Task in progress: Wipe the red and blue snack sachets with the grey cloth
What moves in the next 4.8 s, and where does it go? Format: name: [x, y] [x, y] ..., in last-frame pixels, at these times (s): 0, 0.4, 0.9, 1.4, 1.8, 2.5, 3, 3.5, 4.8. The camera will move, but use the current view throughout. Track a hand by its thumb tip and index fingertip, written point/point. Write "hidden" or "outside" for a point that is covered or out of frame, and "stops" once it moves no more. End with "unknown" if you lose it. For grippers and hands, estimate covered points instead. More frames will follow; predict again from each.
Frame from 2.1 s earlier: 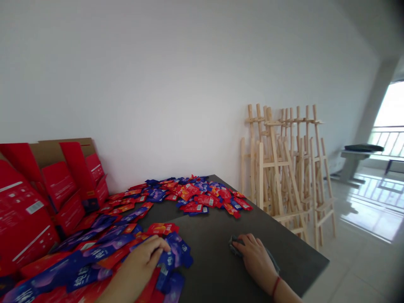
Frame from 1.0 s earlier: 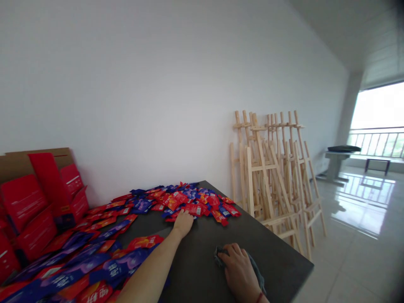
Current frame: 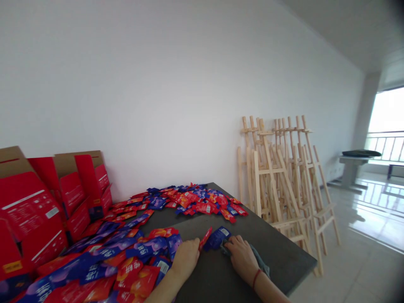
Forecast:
grey cloth: [249, 256] [248, 261] [254, 256] [245, 260] [235, 270] [241, 269] [247, 270] [242, 270] [245, 268]
red snack sachet: [205, 239] [217, 283] [224, 290] [221, 294] [209, 298] [220, 292] [223, 290] [219, 286] [219, 290]
left hand: [195, 250]/[200, 250] [205, 279]/[207, 281] [204, 293]/[206, 289] [206, 293]/[208, 290] [204, 301]/[206, 290] outside/[210, 298] [205, 301]/[211, 298] [204, 300]/[209, 291] [204, 301]/[209, 292]
right hand: [235, 253]/[225, 248] [235, 274]/[218, 259] [248, 266]/[236, 263] [233, 280]/[224, 276] [215, 291]/[209, 285] [234, 292]/[221, 281] [238, 274]/[229, 267] [226, 302]/[220, 291] [236, 285]/[227, 276]

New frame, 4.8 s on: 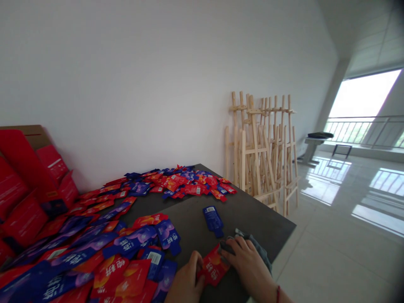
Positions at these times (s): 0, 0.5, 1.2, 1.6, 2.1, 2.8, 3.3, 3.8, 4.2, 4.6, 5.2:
grey cloth: [250, 251] [250, 232] [250, 232] [244, 229] [246, 235] [249, 237] [234, 234] [223, 241] [238, 231] [224, 243] [217, 243]
red snack sachet: [214, 265] [150, 231] [137, 238] stops
blue snack sachet: [213, 220] [212, 218] [194, 253] [199, 249] [201, 248] [201, 242] [201, 251] [194, 252] [203, 249] [199, 245] [193, 249]
left hand: [200, 280]/[205, 271] [140, 234]/[144, 237] [195, 260]/[196, 248] [202, 272]/[205, 274] [182, 247]/[188, 235] [194, 258]/[196, 242] [193, 270]/[195, 253] [190, 273]/[196, 244] [192, 270]/[193, 248] [186, 262]/[195, 245] [188, 262]/[195, 243]
right hand: [230, 258]/[221, 252] [212, 229]/[217, 217] [194, 250]/[193, 250] [224, 233]/[225, 216] [237, 252]/[226, 238] [233, 233]/[225, 224] [214, 239]/[206, 238] [200, 256]/[191, 253] [224, 232]/[217, 228] [205, 266]/[195, 258] [195, 260]/[190, 252]

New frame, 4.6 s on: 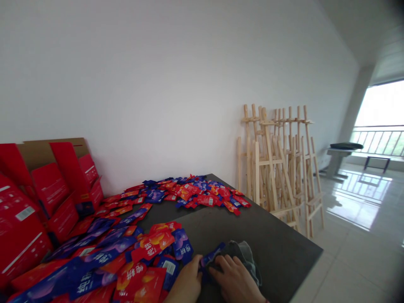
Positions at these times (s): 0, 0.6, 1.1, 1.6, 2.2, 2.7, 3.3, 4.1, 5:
grey cloth: [240, 259] [233, 259] [253, 246] [239, 263] [246, 254] [255, 246] [249, 256] [254, 255] [261, 247]
blue snack sachet: [212, 258] [206, 262] [216, 262] [213, 257] [211, 267] [219, 259] [218, 272] [219, 272] [151, 264]
left hand: [199, 276]/[208, 259] [201, 277]/[208, 257] [200, 276]/[208, 256] [196, 278]/[206, 256] [202, 276]/[207, 261] [198, 268]/[203, 262] [211, 288]/[212, 295] [213, 289]/[215, 294] [125, 267]/[107, 282]
right hand: [219, 283]/[209, 273] [209, 274]/[203, 265] [237, 252]/[229, 247] [212, 282]/[208, 272] [225, 264]/[217, 258] [240, 250]/[231, 243] [226, 272]/[219, 265] [232, 268]/[222, 263] [243, 253]/[232, 245]

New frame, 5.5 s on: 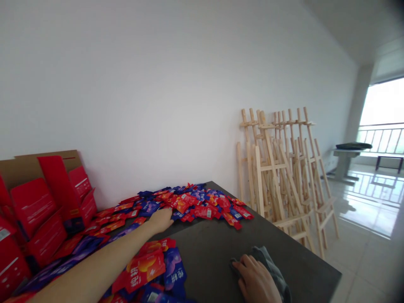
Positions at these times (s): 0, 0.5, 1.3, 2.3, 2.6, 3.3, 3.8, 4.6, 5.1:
grey cloth: [265, 268] [265, 269] [264, 273] [254, 271] [244, 275] [260, 287] [264, 279] [247, 280] [264, 271]
red snack sachet: hidden [187, 211] [224, 289] [215, 279] [216, 273] [232, 292] [226, 299] [211, 298] [183, 286]
left hand: [173, 221]/[171, 219] [194, 215]/[192, 210] outside/[210, 280] [205, 289]/[213, 278] [204, 296]/[208, 263] [207, 287]/[215, 295] [206, 297]/outside [203, 293]/[213, 293] [165, 266]/[171, 272]

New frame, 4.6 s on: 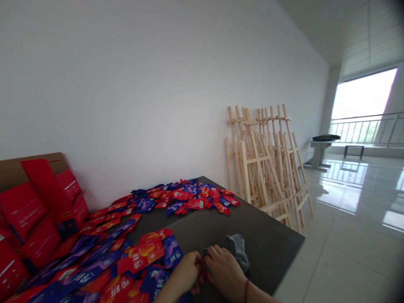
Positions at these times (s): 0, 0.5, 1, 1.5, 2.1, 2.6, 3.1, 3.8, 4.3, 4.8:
grey cloth: [234, 252] [248, 245] [249, 239] [248, 239] [237, 243] [248, 250] [247, 252] [236, 250] [246, 250] [246, 245]
red snack sachet: [205, 269] [181, 261] stops
blue snack sachet: hidden hidden hidden hidden [212, 259] [220, 265] [218, 264] [206, 269] [173, 260] [160, 250]
left hand: [199, 269]/[207, 267] [163, 250]/[169, 255] [179, 214]/[176, 210] [184, 219]/[183, 217] [212, 288]/[218, 292] [209, 292]/[218, 291] [207, 282]/[215, 287] [202, 275]/[204, 268] [161, 251]/[167, 247] [170, 225]/[173, 222]
right hand: [207, 270]/[206, 265] [234, 234]/[233, 236] [233, 230]/[232, 233] [233, 229]/[232, 232] [218, 272]/[212, 265] [232, 239]/[225, 236] [236, 245]/[225, 240] [217, 260]/[209, 259] [233, 238]/[225, 235] [231, 238]/[226, 236]

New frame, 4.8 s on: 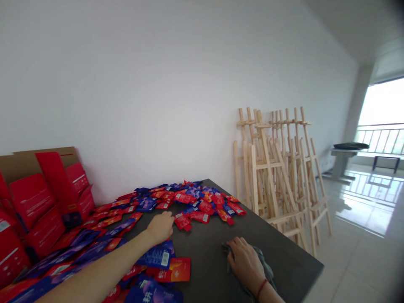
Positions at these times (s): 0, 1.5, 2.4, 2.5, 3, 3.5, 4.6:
grey cloth: [250, 263] [235, 271] [254, 270] [257, 271] [254, 273] [250, 270] [256, 267]
red snack sachet: [182, 222] [207, 290] [214, 278] [216, 277] [230, 285] [223, 298] [212, 266]
left hand: [169, 229]/[172, 225] [198, 294]/[204, 286] [198, 289]/[203, 285] [199, 288]/[203, 285] [204, 288]/[210, 295] [202, 299]/[209, 300] [204, 293]/[211, 297]
right hand: [233, 252]/[227, 249] [220, 291]/[205, 283] [238, 280]/[223, 266] [242, 278]/[226, 263] [249, 259]/[232, 245] [227, 289]/[219, 283] [232, 258]/[222, 253]

